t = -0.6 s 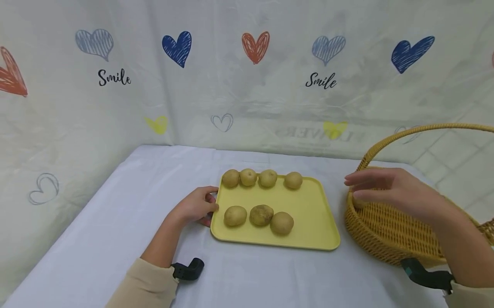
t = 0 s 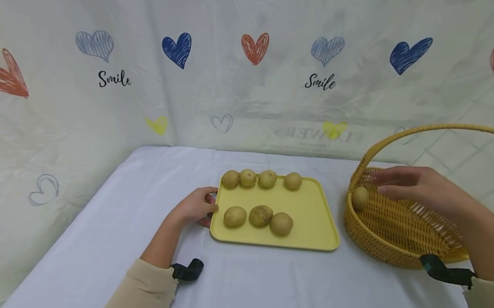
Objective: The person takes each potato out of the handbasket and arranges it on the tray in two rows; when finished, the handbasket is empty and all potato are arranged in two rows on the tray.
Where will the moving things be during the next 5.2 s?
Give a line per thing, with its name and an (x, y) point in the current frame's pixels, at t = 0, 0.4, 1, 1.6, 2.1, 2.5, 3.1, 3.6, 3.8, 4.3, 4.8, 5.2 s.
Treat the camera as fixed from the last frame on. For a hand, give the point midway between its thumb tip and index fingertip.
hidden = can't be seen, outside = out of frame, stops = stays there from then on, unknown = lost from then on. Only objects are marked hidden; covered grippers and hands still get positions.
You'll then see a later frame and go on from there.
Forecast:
pale yellow potato: (360, 198) (360, 198) (360, 198) (359, 197) (361, 196) (367, 191) (372, 188) (371, 190) (365, 198) (346, 204) (326, 208) (316, 209)
right hand: (382, 182) (385, 180) (377, 183) (363, 194) (366, 195) (370, 189) (377, 185) (376, 188) (371, 194) (354, 202) (333, 209) (321, 212)

